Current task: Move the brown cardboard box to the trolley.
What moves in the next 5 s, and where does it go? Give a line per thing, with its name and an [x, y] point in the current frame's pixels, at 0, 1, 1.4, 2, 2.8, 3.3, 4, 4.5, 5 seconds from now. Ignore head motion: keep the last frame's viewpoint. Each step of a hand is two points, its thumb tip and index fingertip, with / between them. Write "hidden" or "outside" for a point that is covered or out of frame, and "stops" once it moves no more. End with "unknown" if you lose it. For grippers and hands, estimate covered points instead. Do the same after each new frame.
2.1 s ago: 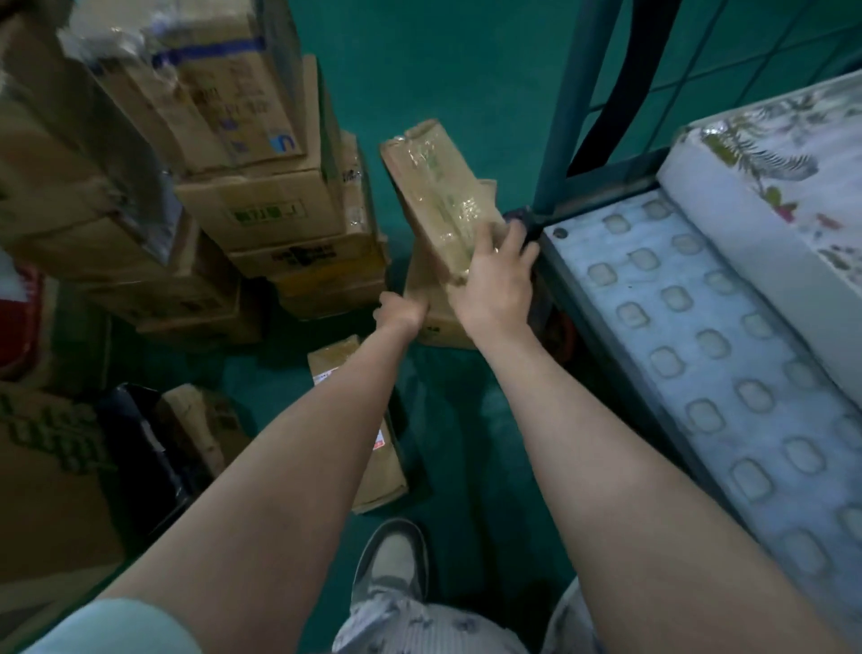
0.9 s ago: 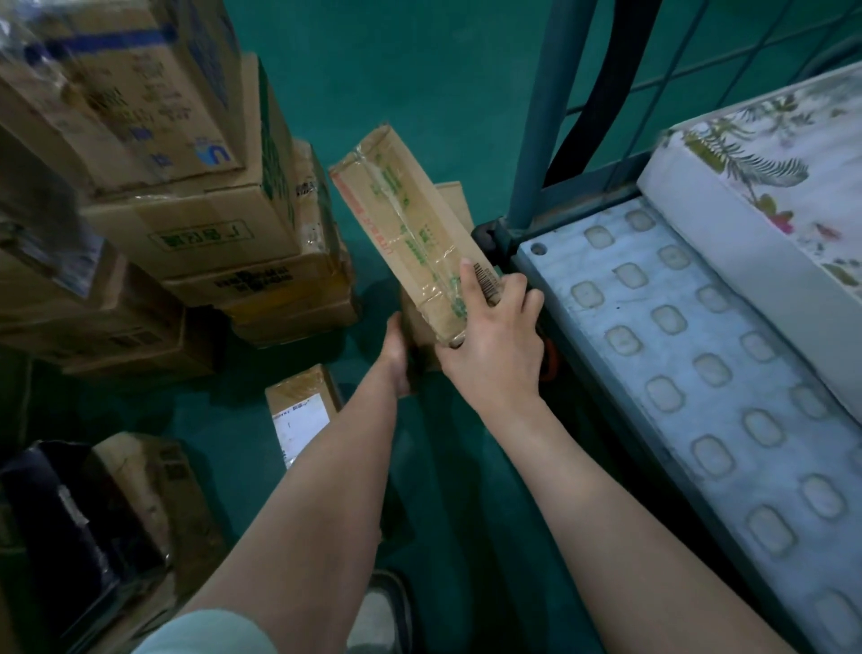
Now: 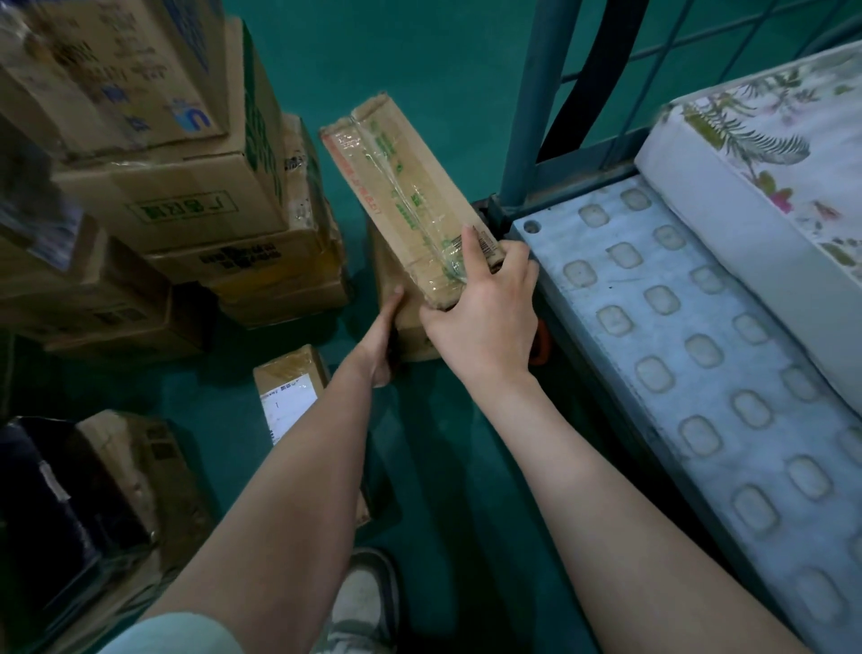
narrow cardboard box with red print: [408, 200] [365, 3] hidden hidden hidden hidden hidden hidden hidden
narrow cardboard box with small green logo: [401, 297] [206, 289] hidden hidden hidden hidden hidden hidden hidden
left hand: [409, 279]/[418, 317] [298, 292]/[285, 382] unknown
right hand: [421, 293]/[473, 216] [342, 73]/outside unknown

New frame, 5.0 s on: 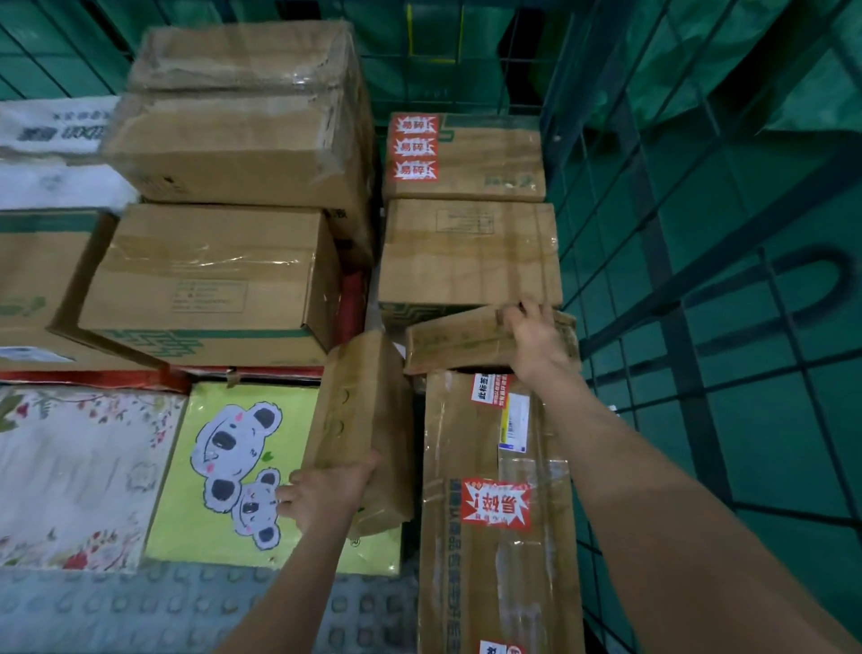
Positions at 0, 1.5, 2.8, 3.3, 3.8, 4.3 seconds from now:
narrow cardboard box with red print: [482, 340] [385, 339] [307, 342] [319, 308] [332, 296] [338, 304]
narrow cardboard box with small green logo: [361, 434] [323, 467] [342, 501] stops
left hand: [373, 459]/[290, 482] [358, 515]/[270, 541] [300, 343]/[361, 361] [307, 311]/[356, 329] [316, 302]/[344, 322] [324, 360]/[323, 352]
right hand: [530, 350]/[507, 310] [419, 328]/[411, 287] [288, 360]/[346, 337] [284, 336]/[335, 308] [311, 346]/[351, 306] [346, 381]/[354, 334]

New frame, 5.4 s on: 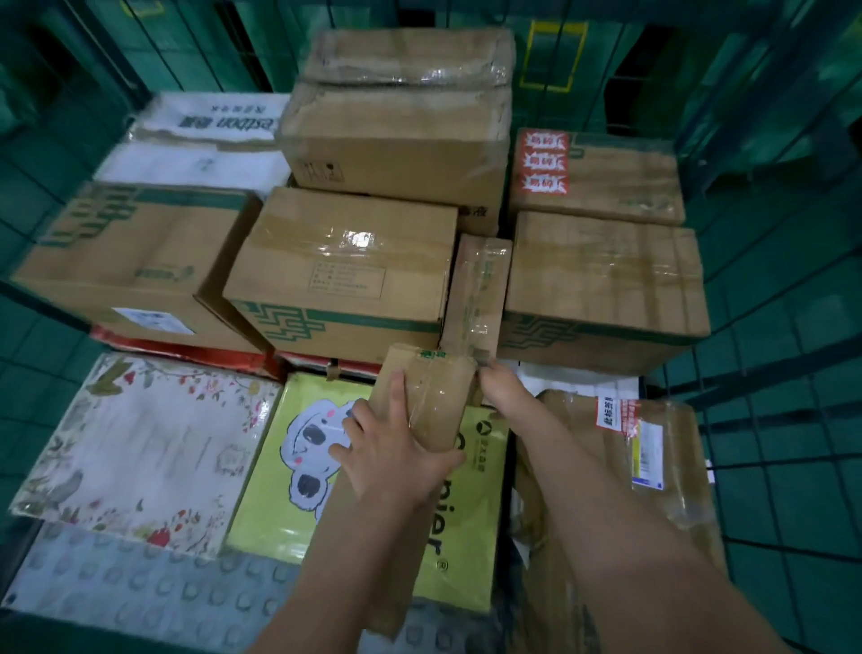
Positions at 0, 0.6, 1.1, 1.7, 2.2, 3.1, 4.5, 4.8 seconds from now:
narrow cardboard box with small green logo: [397, 479] [450, 373] [591, 336] [643, 343] [603, 358] [589, 370] [584, 376] [584, 376]
long cardboard box with red fragile stickers: [640, 512] [640, 512] [640, 512] [640, 512] [640, 512] [640, 512] [668, 555] [668, 554]
left hand: [461, 446]/[391, 365] [558, 411]/[548, 289] [633, 393]/[693, 300] [611, 383]/[645, 284] [566, 391]/[597, 307] [542, 374]/[506, 364] [616, 393]/[595, 440] [601, 383]/[604, 418]
right hand: [480, 371]/[473, 367] [593, 318]/[571, 326] [690, 391]/[681, 273] [711, 405]/[695, 295] [675, 411]/[640, 317] [673, 372]/[680, 351] [708, 397]/[718, 408] [672, 396]/[687, 389]

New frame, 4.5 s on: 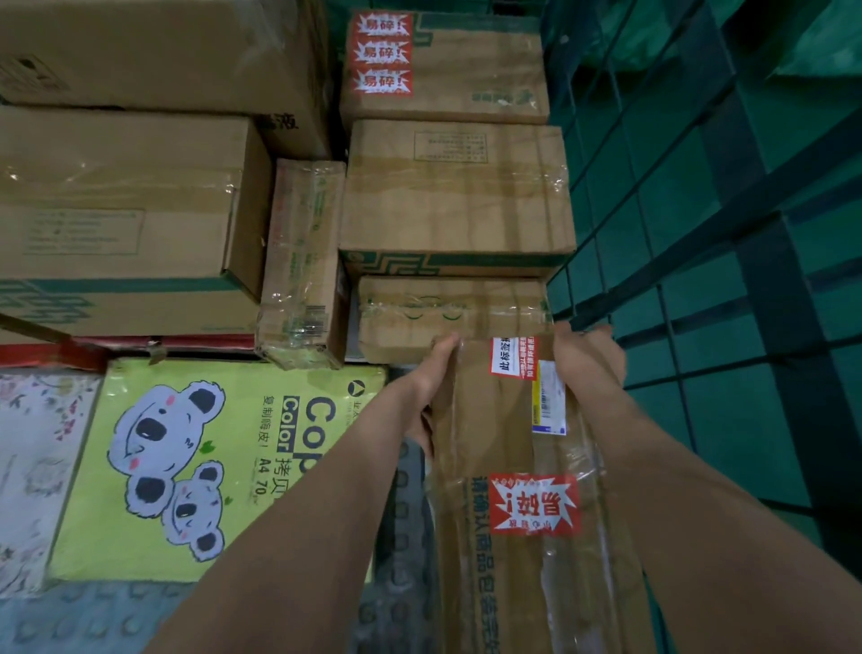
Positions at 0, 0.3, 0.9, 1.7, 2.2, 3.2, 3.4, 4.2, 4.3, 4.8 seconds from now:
long cardboard box with red fragile stickers: [533, 502] [533, 501] [530, 496] [514, 517] [489, 555] stops
left hand: [463, 335]/[453, 391] [441, 327]/[460, 365] [435, 332]/[446, 359] [313, 313]/[339, 338] outside/[83, 293] unknown
right hand: [568, 324]/[583, 334] [526, 330]/[547, 318] [481, 342]/[519, 315] [432, 357]/[458, 315] [302, 480]/[354, 427] unknown

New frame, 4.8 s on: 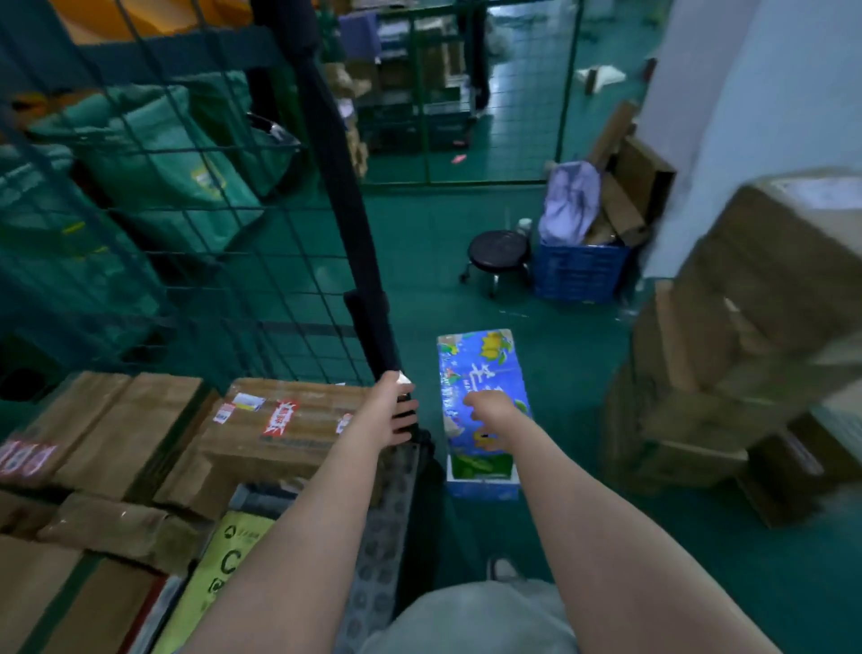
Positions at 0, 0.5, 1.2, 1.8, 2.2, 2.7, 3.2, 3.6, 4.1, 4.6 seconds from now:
green-patterned cardboard box with orange tape: [815, 452] [815, 452] [815, 452] [815, 452] [815, 452] [803, 416] [847, 430] outside outside outside
left hand: [399, 376]/[418, 390] [589, 395]/[607, 419] outside outside outside outside/[825, 459] outside/[844, 445] outside outside outside
right hand: [468, 402]/[467, 411] [649, 456]/[643, 460] outside outside outside outside outside outside outside [735, 630]/[701, 571]

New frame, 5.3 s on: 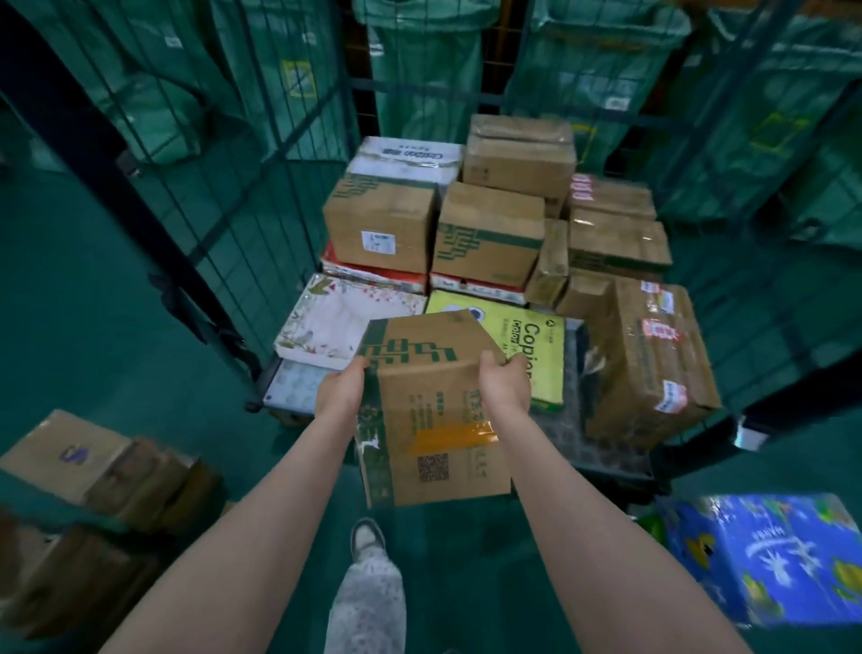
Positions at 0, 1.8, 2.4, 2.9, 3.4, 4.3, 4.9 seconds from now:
green-patterned cardboard box with orange tape: [431, 409] [343, 256] [349, 262] [343, 255] stops
left hand: [362, 358]/[361, 372] [350, 287]/[357, 308] [337, 257]/[347, 289] [343, 233]/[344, 247] [349, 154]/[358, 158] [438, 158]/[451, 158] [577, 261]/[593, 263]
right hand: [489, 354]/[514, 355] [344, 273]/[344, 269] [376, 294]/[392, 295] [378, 257]/[383, 255] [401, 186]/[394, 191] [494, 203]/[491, 192] [633, 355]/[629, 337]

